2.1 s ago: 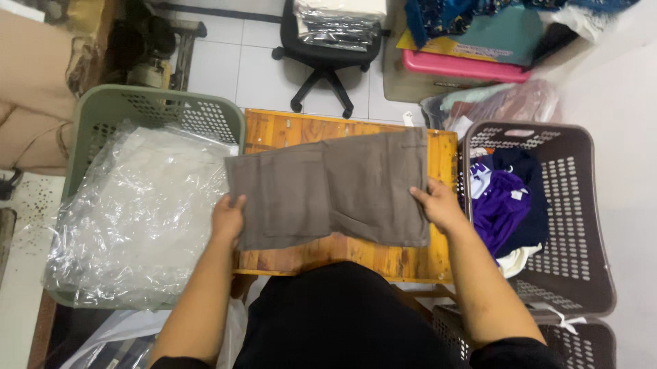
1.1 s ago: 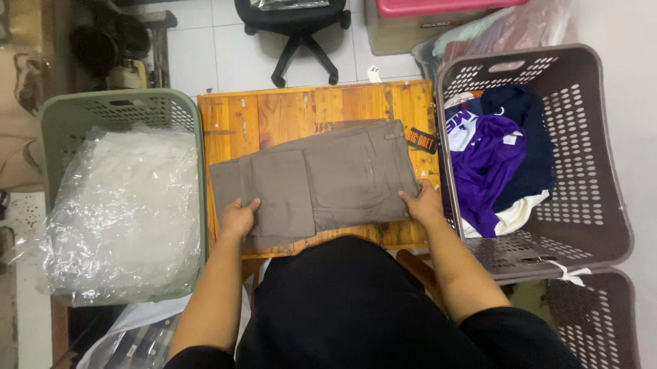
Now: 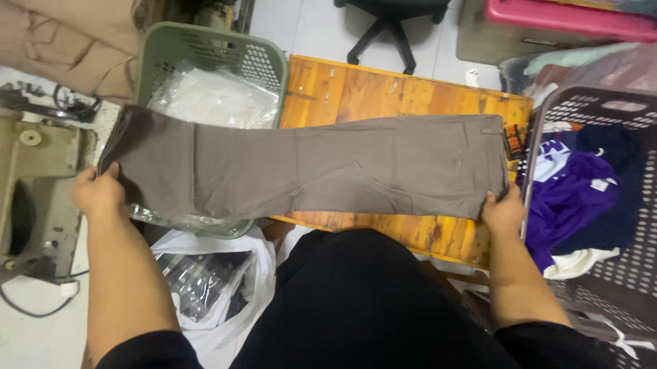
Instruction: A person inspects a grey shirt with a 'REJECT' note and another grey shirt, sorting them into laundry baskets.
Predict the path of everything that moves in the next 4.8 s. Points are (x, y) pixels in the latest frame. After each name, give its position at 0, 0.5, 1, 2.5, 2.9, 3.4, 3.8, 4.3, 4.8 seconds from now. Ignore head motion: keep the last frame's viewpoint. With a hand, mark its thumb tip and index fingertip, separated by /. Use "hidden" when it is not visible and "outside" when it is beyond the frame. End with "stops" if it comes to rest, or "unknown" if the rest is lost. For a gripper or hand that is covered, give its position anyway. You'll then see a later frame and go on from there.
grey-brown trousers: (303, 169) (321, 161) (334, 156) (342, 157) (342, 154) (352, 155) (343, 157) (340, 166) (336, 167)
left hand: (116, 163)/(114, 166) (212, 152)/(193, 141) (329, 181)/(329, 169) (333, 227)/(338, 201) (330, 221)/(331, 204) (362, 207)/(357, 195) (408, 173)/(398, 170) (414, 195)/(411, 181) (414, 173)/(399, 171)
right hand: (491, 194)/(510, 184) (479, 199)/(501, 194) (470, 204)/(482, 211) (436, 207)/(445, 186) (476, 182)/(496, 167) (471, 180)/(475, 175) (414, 224)/(412, 208) (425, 187)/(443, 165) (416, 190)/(413, 178)

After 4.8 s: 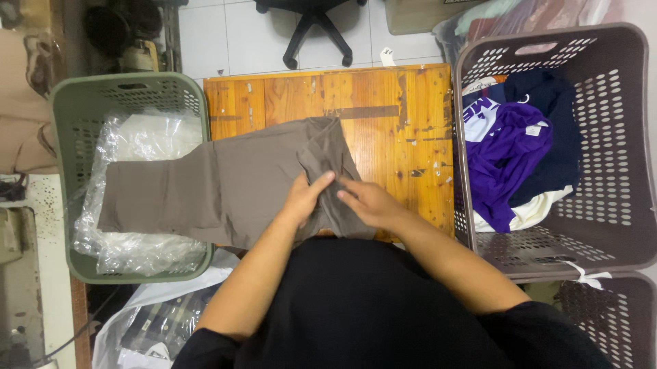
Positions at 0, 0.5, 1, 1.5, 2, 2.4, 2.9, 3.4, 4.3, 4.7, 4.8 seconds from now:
grey-brown trousers: (259, 187) (258, 188) (259, 180) (263, 180) (262, 185) (261, 186) (258, 188) (259, 185) (242, 168) stops
left hand: (337, 172)/(329, 172) (307, 160)/(335, 167) (258, 171)/(275, 171) (270, 205)/(270, 204) (313, 227)/(302, 212) (313, 235)/(306, 232) (331, 208)/(326, 192) (355, 191)/(348, 192) (278, 120)/(280, 126) (332, 156)/(313, 126) (312, 148)/(312, 128)
right hand: (340, 190)/(338, 177) (333, 198)/(342, 177) (406, 160)/(403, 162) (406, 178)/(420, 166) (389, 173)/(396, 175) (393, 188)/(394, 176) (363, 207)/(364, 189) (367, 202)/(361, 198) (348, 179)/(333, 139) (352, 173)/(335, 143) (359, 156)/(353, 131)

